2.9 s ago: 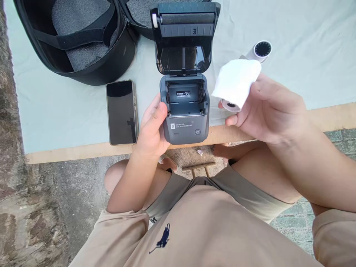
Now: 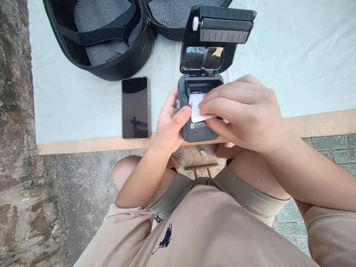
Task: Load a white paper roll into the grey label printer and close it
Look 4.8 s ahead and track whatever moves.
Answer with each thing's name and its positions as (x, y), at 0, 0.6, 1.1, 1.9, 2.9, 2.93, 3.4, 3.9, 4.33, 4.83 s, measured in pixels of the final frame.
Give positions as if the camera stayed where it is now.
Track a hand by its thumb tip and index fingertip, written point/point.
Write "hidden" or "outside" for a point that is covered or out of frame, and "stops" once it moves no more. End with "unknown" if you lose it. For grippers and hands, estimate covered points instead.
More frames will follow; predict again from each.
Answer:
grey label printer: (200, 101) (202, 100) (203, 104) (205, 109) (204, 101) (204, 101) (204, 103) (202, 102) (205, 100) (205, 100)
thin white paper roll with wide black core: (200, 106) (207, 110) (207, 121) (211, 133) (210, 105) (209, 105) (206, 107) (332, 38) (300, 62) (281, 66)
left hand: (190, 103)/(192, 88) (204, 117)/(177, 76) (199, 125)/(181, 82) (189, 100)/(199, 90) (192, 96)/(198, 87) (192, 96)/(199, 87) (192, 99)/(201, 93) (188, 95)/(198, 89) (189, 94)/(201, 89) (190, 97)/(202, 88)
right hand: (209, 113)/(205, 117) (221, 105)/(219, 90) (220, 106)/(216, 102) (207, 116)/(202, 89) (250, 72)/(233, 72) (246, 75)/(231, 73) (212, 105)/(207, 90) (345, 16)/(293, 25) (261, 79)/(284, 57) unknown

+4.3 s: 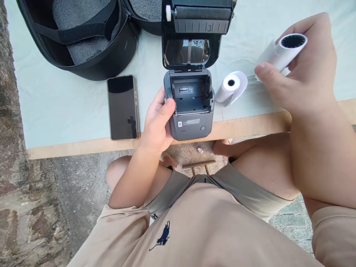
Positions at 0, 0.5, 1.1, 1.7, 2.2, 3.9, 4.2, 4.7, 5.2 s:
grey label printer: (189, 98) (189, 98) (189, 98) (188, 100) (187, 100) (190, 104) stops
thick white paper roll with small core: (230, 88) (230, 88) (247, 65) (192, 96) (185, 102) (194, 124) (191, 132) (194, 130) (190, 130)
thin white paper roll with wide black core: (283, 53) (261, 58) stops
left hand: (171, 92)/(185, 86) (173, 95)/(186, 85) (172, 96)/(184, 87) (175, 97)/(183, 88) (168, 94)/(181, 90) (194, 129)/(172, 74) (183, 102)/(184, 87) (155, 87)/(184, 85) (153, 90)/(178, 89)

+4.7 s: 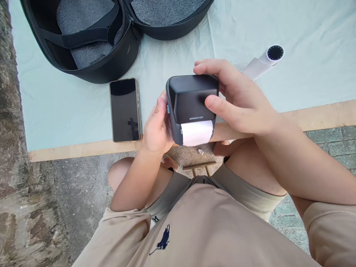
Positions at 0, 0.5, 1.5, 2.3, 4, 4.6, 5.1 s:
grey label printer: (192, 108) (191, 108) (192, 103) (187, 102) (191, 103) stops
thick white paper roll with small core: (196, 132) (192, 132) (193, 109) hidden (228, 88) stops
thin white paper roll with wide black core: (268, 60) (268, 60) (268, 60) hidden hidden (198, 98) (187, 97)
left hand: (158, 90)/(186, 88) (155, 93)/(180, 92) (174, 97)/(189, 94) (166, 93)/(182, 92) (173, 97)/(180, 88) (173, 97)/(182, 91) (174, 98)/(182, 87)
right hand: (204, 101)/(192, 76) (201, 122)/(191, 71) (205, 89)/(205, 88) unknown

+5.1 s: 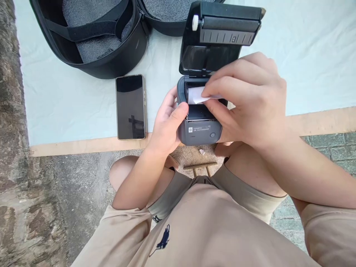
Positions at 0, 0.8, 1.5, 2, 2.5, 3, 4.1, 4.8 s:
grey label printer: (200, 102) (203, 101) (202, 109) (201, 109) (201, 107) (201, 107) (201, 102) (200, 103)
thin white paper roll with wide black core: (200, 95) (206, 110) (206, 135) (204, 134) (206, 129) (206, 130) (203, 107) (203, 105)
left hand: (185, 96)/(193, 85) (203, 127)/(194, 87) (202, 120)/(192, 90) (195, 109)/(195, 89) (176, 91)/(196, 88) (171, 90)/(196, 88) (177, 89)/(196, 87) (176, 92)/(192, 87)
right hand: (208, 93)/(206, 100) (240, 84)/(254, 2) (211, 119)/(202, 92) (208, 118)/(202, 91) (212, 112)/(200, 89) (223, 102)/(207, 86) (236, 72)/(231, 72) (211, 106)/(209, 95)

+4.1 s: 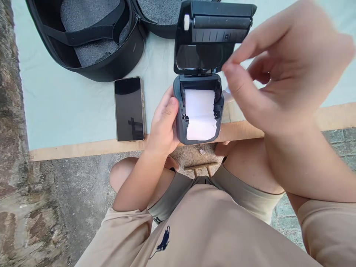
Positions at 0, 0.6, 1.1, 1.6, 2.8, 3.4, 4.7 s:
thick white paper roll with small core: (228, 95) (228, 95) (228, 95) (228, 95) (254, 67) hidden (198, 103)
thin white paper roll with wide black core: (200, 107) (199, 105) (240, 83) (288, 57) hidden hidden (286, 57)
left hand: (173, 90)/(192, 88) (172, 93)/(188, 87) (171, 89)/(189, 83) (172, 87)/(191, 82) (173, 88)/(190, 84) (182, 95)/(186, 82) (192, 107)/(187, 87)
right hand: (230, 72)/(225, 72) (208, 106)/(206, 95) unknown

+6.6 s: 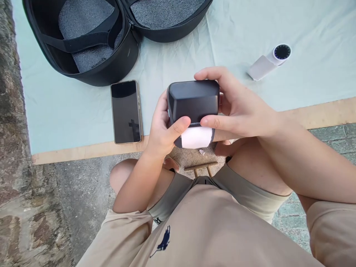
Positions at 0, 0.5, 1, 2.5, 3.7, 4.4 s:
grey label printer: (194, 112) (194, 113) (192, 110) (193, 109) (191, 104) (192, 103)
thick white paper roll with small core: (196, 136) (198, 135) (194, 134) (195, 114) (235, 65) (226, 81)
left hand: (189, 116)/(183, 91) (162, 95)/(186, 89) (160, 91)/(184, 90) (179, 104)/(187, 92) (175, 101)/(182, 89) (176, 101)/(184, 89)
right hand: (200, 128)/(193, 83) (207, 112)/(195, 81) (197, 128)/(186, 82) (201, 111)/(187, 98) (238, 67)/(231, 60) (256, 70)/(269, 25)

